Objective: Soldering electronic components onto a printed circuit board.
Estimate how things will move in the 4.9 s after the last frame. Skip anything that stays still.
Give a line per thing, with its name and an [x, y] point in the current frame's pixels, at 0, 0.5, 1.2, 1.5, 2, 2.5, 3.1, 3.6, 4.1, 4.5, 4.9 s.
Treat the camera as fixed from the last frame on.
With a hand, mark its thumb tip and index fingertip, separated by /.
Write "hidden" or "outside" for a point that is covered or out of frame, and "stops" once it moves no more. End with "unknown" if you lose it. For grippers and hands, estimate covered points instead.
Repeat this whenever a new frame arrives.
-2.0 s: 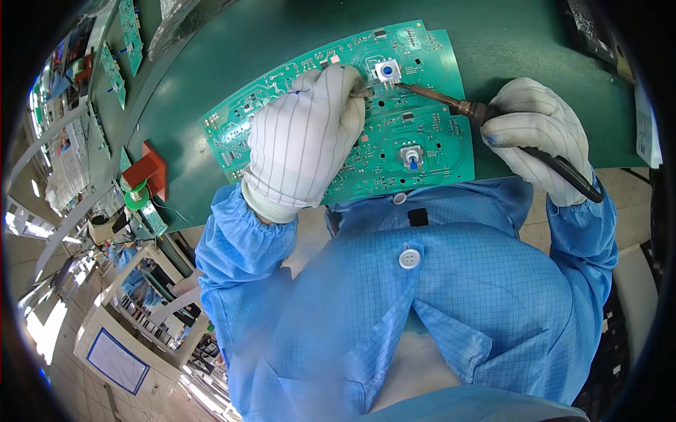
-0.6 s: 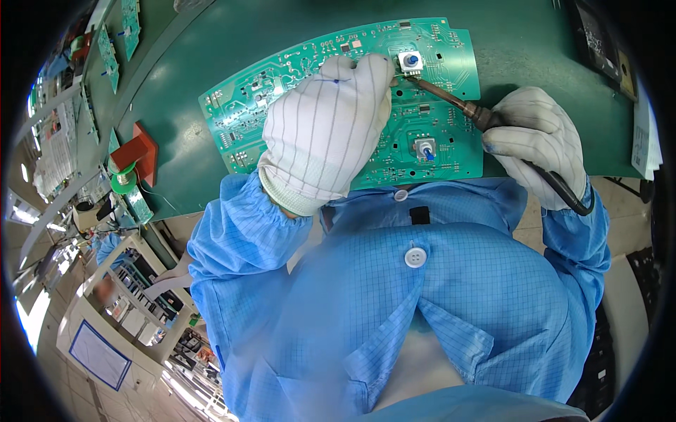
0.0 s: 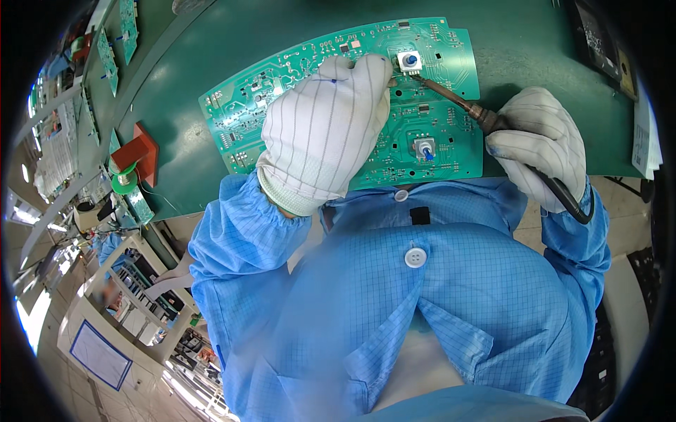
green printed circuit board panel: [346, 111] [346, 111] [346, 111] [339, 77] [340, 55] stops
black-handled soldering iron: [495, 124] [489, 124] [509, 126] [563, 98] [599, 99] [509, 156] [505, 157] [505, 158] [507, 160] [504, 160] [511, 159]
thin piece of solder wire: [396, 77] [396, 77] [397, 79] [375, 41] [404, 53] [445, 74] [456, 81] [458, 83] [453, 71] [411, 57] [412, 55]
left hand: [376, 84]/[365, 81] [376, 87]/[367, 80] [375, 88]/[362, 86] [359, 44]/[350, 37] [370, 153]/[379, 138] [427, 73]/[415, 53] [435, 82]/[424, 63] [445, 84]/[432, 66] [437, 79]/[419, 65] [448, 104]/[375, 69] [449, 96]/[375, 70]
right hand: [498, 154]/[493, 140] [490, 151]/[484, 136] [510, 158]/[512, 138] [566, 118]/[570, 101] [587, 115]/[600, 100] [501, 160]/[516, 157] [493, 161]/[499, 164] [496, 160]/[507, 161] [495, 162]/[510, 163] [496, 159]/[509, 164] [505, 163]/[514, 161]

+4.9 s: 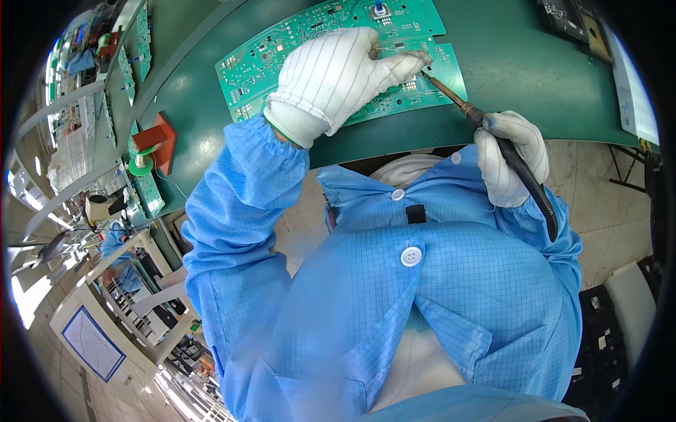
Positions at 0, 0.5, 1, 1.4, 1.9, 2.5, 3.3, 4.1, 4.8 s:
black-handled soldering iron: [485, 124] [478, 144] [401, 133] [401, 129] [401, 126] [401, 127] [400, 133] [484, 96] [488, 111]
thin piece of solder wire: [388, 46] [362, 46] [366, 73] [368, 74] [367, 79] [372, 76] hidden [351, 84] [366, 97]
left hand: [421, 75]/[360, 63] [342, 72]/[345, 60] [351, 75]/[336, 75] [355, 76]/[341, 71] [349, 80]/[341, 77] [358, 80]/[352, 69] [409, 73]/[372, 48] [341, 90]/[334, 87] [344, 98]/[337, 100]
right hand: [482, 132]/[486, 123] [470, 139]/[476, 136] [395, 139]/[392, 129] [402, 130]/[395, 126] [396, 130]/[393, 122] [397, 131]/[392, 121] [399, 134]/[390, 129] [486, 105]/[489, 92] [495, 123]/[496, 107]

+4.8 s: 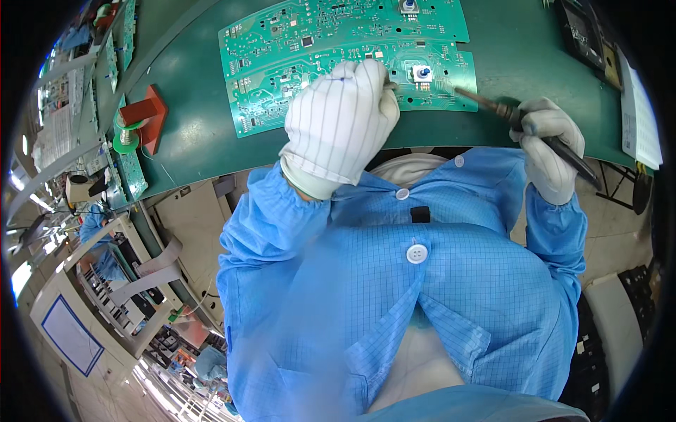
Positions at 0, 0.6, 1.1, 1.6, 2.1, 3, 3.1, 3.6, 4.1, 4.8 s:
black-handled soldering iron: [521, 120] [507, 120] [505, 127] [505, 129] [495, 132] [488, 135] [488, 135] [488, 135] [508, 137] [610, 85]
thin piece of solder wire: [399, 85] [399, 81] [407, 84] [403, 91] [403, 91] [402, 90] [402, 90] [405, 90] [411, 94] [292, 26]
left hand: [374, 84]/[368, 84] [380, 80]/[375, 73] [387, 83]/[379, 76] [380, 88]/[380, 82] [386, 92]/[383, 88] [387, 93]/[381, 90] [388, 93]/[382, 89] [394, 95]/[386, 88] [387, 93]/[386, 87] [352, 55]/[349, 46]
right hand: [525, 132]/[530, 118] [509, 141]/[515, 133] [502, 153]/[506, 139] [504, 157]/[505, 141] [496, 158]/[495, 143] [491, 160]/[485, 144] [490, 161]/[483, 144] [490, 162]/[483, 144] [506, 163]/[505, 144] [600, 100]/[600, 84]

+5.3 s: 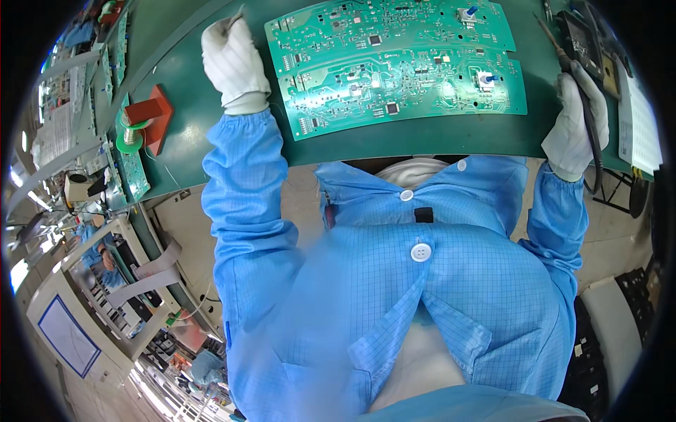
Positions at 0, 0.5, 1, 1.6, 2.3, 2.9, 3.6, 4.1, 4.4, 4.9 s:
green printed circuit board panel: [399, 51] [399, 51] [399, 51] [399, 51] [399, 51] [399, 54] [438, 67] stops
black-handled soldering iron: [571, 74] [569, 73] [573, 73] [368, 121] [358, 113] [424, 87] [444, 117] [439, 125] [439, 121] [498, 115]
thin piece of solder wire: [241, 11] hidden hidden [305, 93] [309, 90] [306, 67] [339, 83] [343, 82] [344, 81] [341, 87]
left hand: [238, 20]/[235, 22] [246, 19]/[241, 18] [250, 26]/[248, 25] [292, 100]/[281, 101] [300, 102]/[286, 102] [295, 105]/[306, 76] [342, 121]/[359, 94] [340, 124]/[356, 94] [343, 128]/[357, 99] [340, 127]/[357, 101]
right hand: [565, 88]/[562, 68] [567, 90]/[561, 69] [567, 88]/[563, 70] [402, 124]/[397, 109] [389, 111]/[378, 97] [448, 87]/[438, 67] [468, 116]/[457, 96] [468, 128]/[457, 108] [466, 123]/[455, 104] [519, 115]/[512, 95]

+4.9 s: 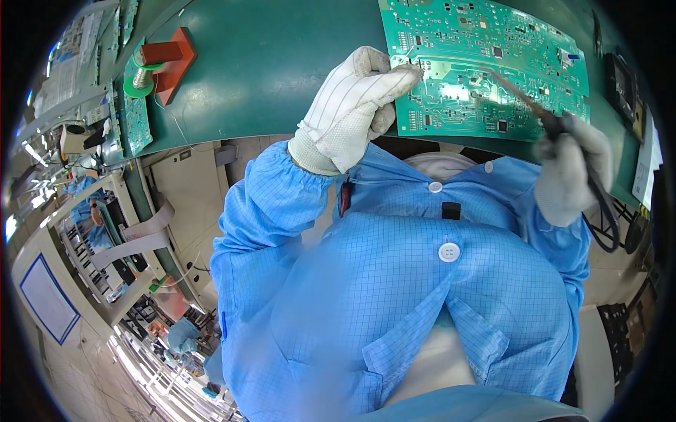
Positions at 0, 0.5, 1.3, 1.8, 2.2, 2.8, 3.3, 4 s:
green printed circuit board panel: [497, 73] [483, 85] [476, 80] [476, 80] [478, 83] [484, 81] [513, 79] [498, 93]
black-handled soldering iron: [557, 130] [635, 137] [624, 118] [624, 116] hidden hidden hidden hidden
thin piece of solder wire: [407, 60] [387, 68] [323, 16] outside [314, 11] [328, 16] [318, 11] [363, 4]
left hand: [395, 101]/[421, 78] [380, 99]/[401, 86] [326, 40]/[329, 34] outside [346, 28]/[329, 42] [363, 49]/[339, 42] [376, 44]/[337, 34] [374, 36]/[360, 30]
right hand: [566, 134]/[565, 115] [632, 147]/[635, 140] [615, 135]/[621, 120] [611, 132]/[618, 118] unknown

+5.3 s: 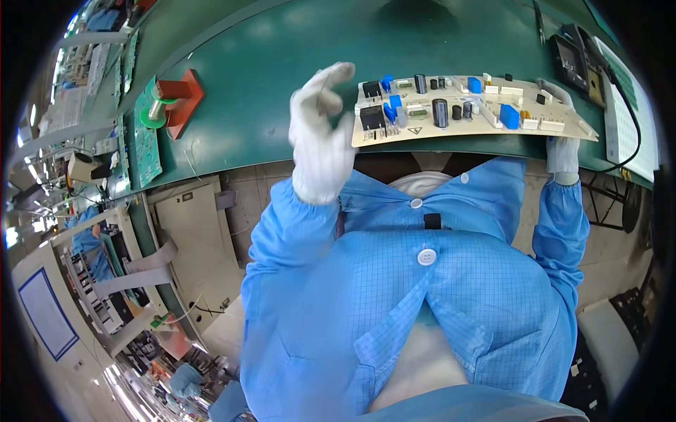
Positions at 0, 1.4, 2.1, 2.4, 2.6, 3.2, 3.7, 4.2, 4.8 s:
green printed circuit board panel: [471, 104] [455, 105] [455, 105] [452, 115] [453, 131] [454, 137] [454, 138] [453, 137] [477, 109]
black-handled soldering iron: [603, 61] [581, 116] [486, 109] [510, 118] [515, 133] [509, 143] [502, 143] [504, 146] [614, 82]
thin piece of solder wire: hidden [414, 64] [427, 76] [410, 51] [413, 73] hidden hidden hidden hidden
left hand: [361, 104]/[337, 80] [408, 72]/[393, 67] [417, 79]/[396, 79] [413, 79]/[387, 59] [422, 103]/[402, 93] [414, 114]/[421, 110] [409, 115]/[421, 100] [410, 115]/[422, 104] [416, 114]/[413, 88]
right hand: [556, 100]/[543, 83] [581, 125]/[587, 110] [491, 121]/[495, 106] [519, 125]/[515, 108] [522, 145]/[522, 127] [520, 158]/[521, 140] [515, 159]/[513, 139] [519, 159]/[519, 144] [616, 81]/[618, 82]

